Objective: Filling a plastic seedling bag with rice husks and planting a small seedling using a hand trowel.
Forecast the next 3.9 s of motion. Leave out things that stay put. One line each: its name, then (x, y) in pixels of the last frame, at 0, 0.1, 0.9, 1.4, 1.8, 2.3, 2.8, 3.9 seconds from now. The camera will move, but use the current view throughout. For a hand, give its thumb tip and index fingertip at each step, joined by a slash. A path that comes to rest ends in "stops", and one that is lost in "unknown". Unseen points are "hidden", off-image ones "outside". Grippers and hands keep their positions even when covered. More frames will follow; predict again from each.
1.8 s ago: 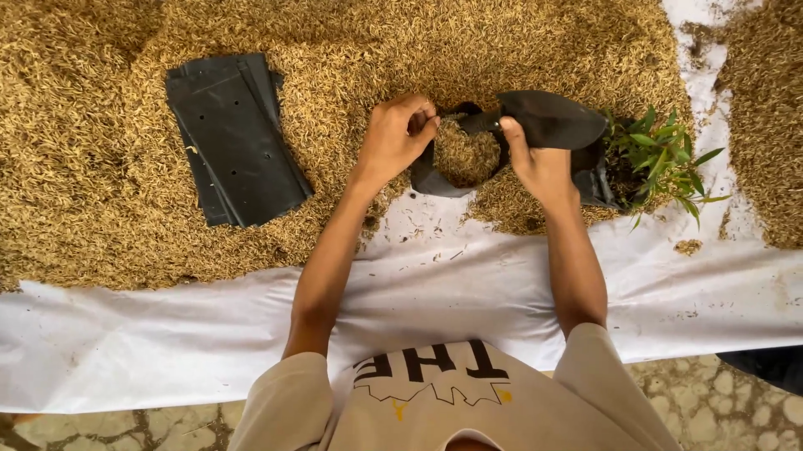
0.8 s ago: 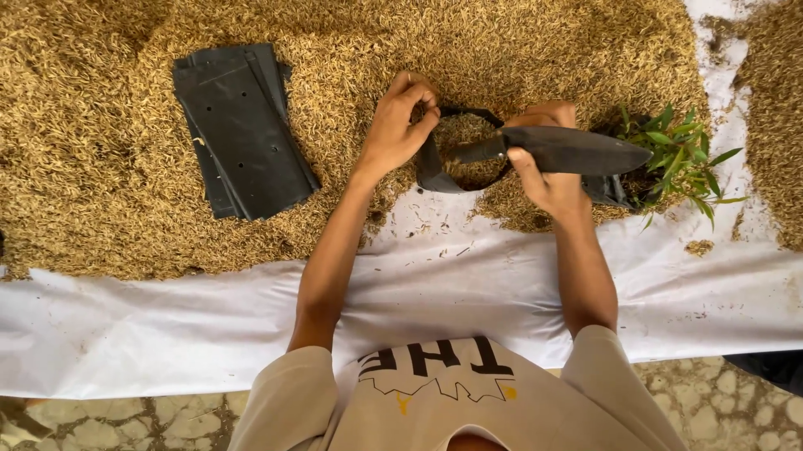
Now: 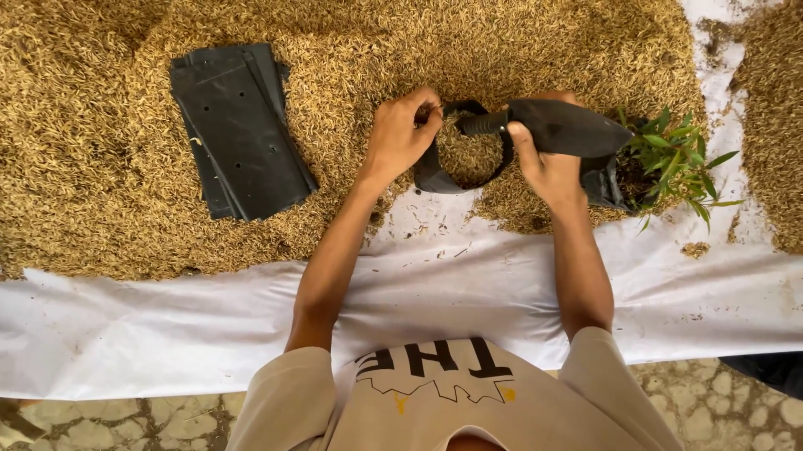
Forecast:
black hand trowel: (555, 128) (555, 140) (521, 187) (548, 172) (550, 170) (581, 147) (552, 135) (504, 187)
left hand: (439, 115)/(441, 113) (436, 118)/(440, 115) (431, 113)/(435, 111) (435, 116)/(437, 117) (431, 117)/(433, 116) (445, 124)/(441, 112) (444, 117)/(447, 114) (422, 131)/(423, 129)
right hand: (513, 124)/(513, 114) (504, 131)/(501, 118) (485, 180)/(493, 180) (506, 166)/(511, 166) (503, 160)/(512, 160) (532, 142)/(530, 137) (512, 126)/(512, 116) (463, 176)/(467, 172)

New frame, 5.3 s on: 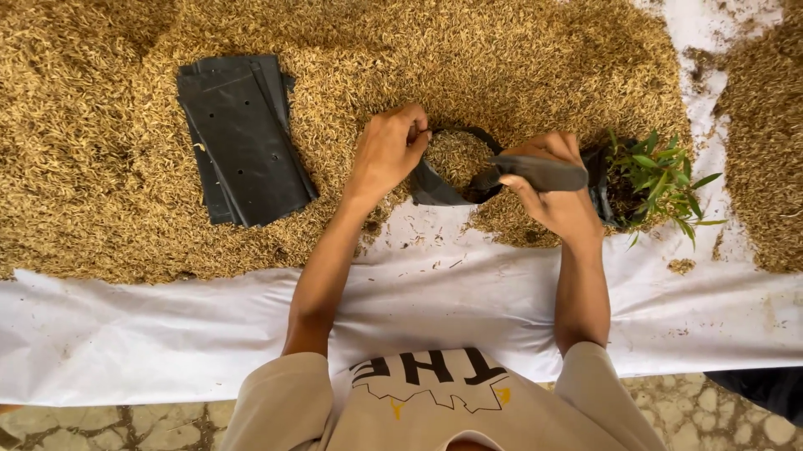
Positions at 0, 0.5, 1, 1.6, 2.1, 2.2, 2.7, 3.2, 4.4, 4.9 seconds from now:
black hand trowel: (533, 173) (557, 165) (548, 151) (507, 143) outside outside outside outside hidden outside
left hand: (421, 135)/(424, 130) (435, 130)/(436, 131) (436, 129)/(435, 132) (435, 128)/(433, 129) (436, 135)/(436, 134) (436, 136)/(438, 134) (436, 134)/(436, 133) stops
right hand: (495, 178)/(507, 171) (515, 163)/(511, 146) (509, 146)/(515, 138) (459, 164)/(468, 135) outside outside (558, 22)/outside outside unknown

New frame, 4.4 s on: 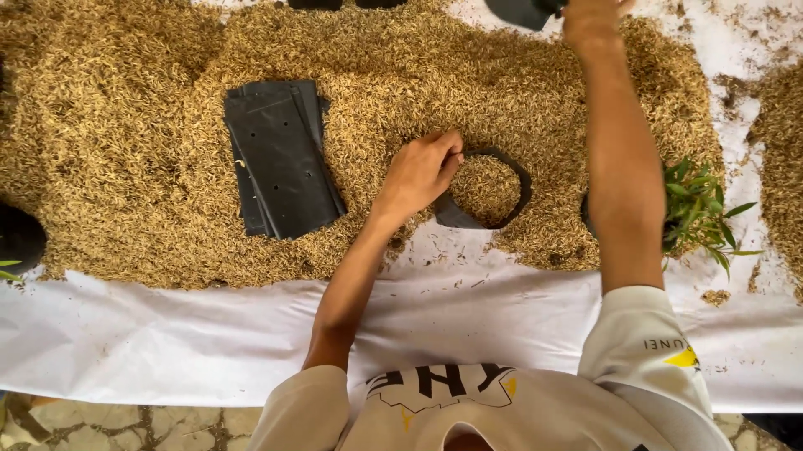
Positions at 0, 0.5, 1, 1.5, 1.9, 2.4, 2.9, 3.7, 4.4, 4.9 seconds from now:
black hand trowel: hidden (443, 37) (542, 34) (551, 107) (517, 182) (598, 60) (467, 27) (468, 38) (557, 70) (525, 181)
left hand: (454, 158)/(457, 157) (452, 156)/(458, 153) (455, 156)/(456, 153) (447, 161)/(455, 157) (446, 161)/(456, 154) (450, 164)/(459, 158) (450, 166)/(462, 159) (450, 166)/(460, 158) (459, 173)/(473, 170) (465, 171)/(476, 160)

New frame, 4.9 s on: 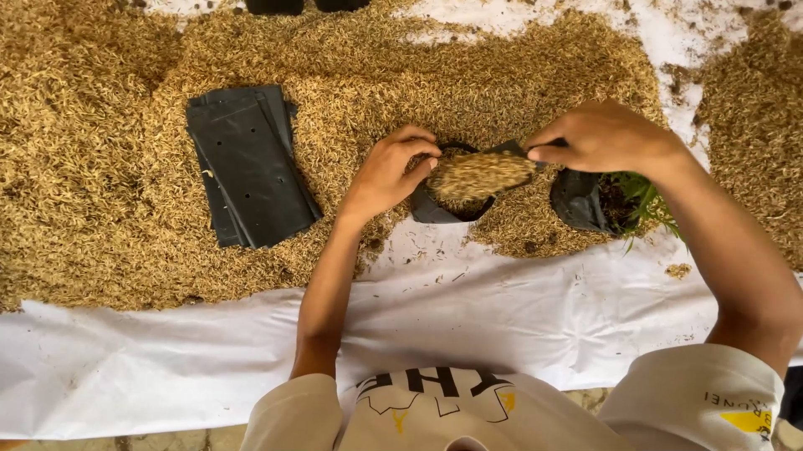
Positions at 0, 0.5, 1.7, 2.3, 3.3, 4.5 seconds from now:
black hand trowel: (489, 170) (545, 115) (555, 159) (545, 160) (513, 174) (493, 212)
left hand: (431, 165)/(440, 154) (440, 187)/(457, 173) (429, 154)/(432, 150) stops
right hand: (539, 153)/(531, 144) (599, 111)/(618, 93) (509, 156)/(511, 153) (501, 149)/(508, 140) (474, 159)/(480, 155) (468, 203)/(474, 204)

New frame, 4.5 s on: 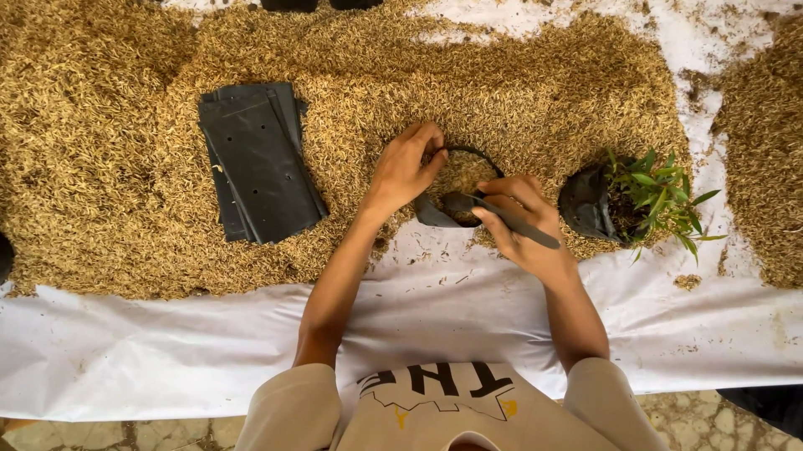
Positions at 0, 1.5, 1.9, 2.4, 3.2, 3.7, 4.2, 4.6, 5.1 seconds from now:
black hand trowel: (504, 218) (568, 183) (563, 166) (514, 203) (502, 214) (513, 209) (519, 216) (510, 223) (535, 217)
left hand: (439, 154)/(438, 149) (445, 153)/(443, 153) (450, 150)/(450, 155) (423, 158)/(425, 154) stops
right hand: (479, 208)/(485, 209) (523, 170)/(529, 169) (522, 154)/(529, 158) (480, 190)/(483, 187) (471, 190)/(471, 200) (484, 184)/(484, 190) (486, 201)/(487, 199) (471, 203)/(472, 208) (493, 207)/(491, 209)

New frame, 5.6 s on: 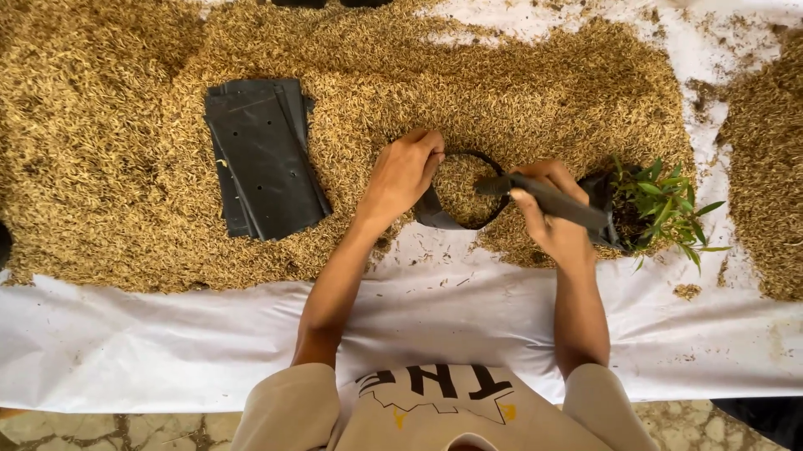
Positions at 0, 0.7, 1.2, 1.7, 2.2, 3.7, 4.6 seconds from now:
black hand trowel: (550, 200) (543, 188) (517, 213) (515, 259) (524, 237) (556, 118) (636, 127)
left hand: (434, 155)/(438, 157) (442, 157)/(445, 159) (438, 157)/(441, 160) (447, 160)/(446, 156) (444, 152)/(445, 156) (475, 234)/(423, 154) (468, 222)/(428, 153)
right hand: (520, 189)/(516, 189) (511, 175)/(510, 169) (482, 201)/(480, 204) (473, 231)/(474, 234) (498, 230)/(501, 229) (517, 131)/(516, 113) (592, 149)/(557, 152)

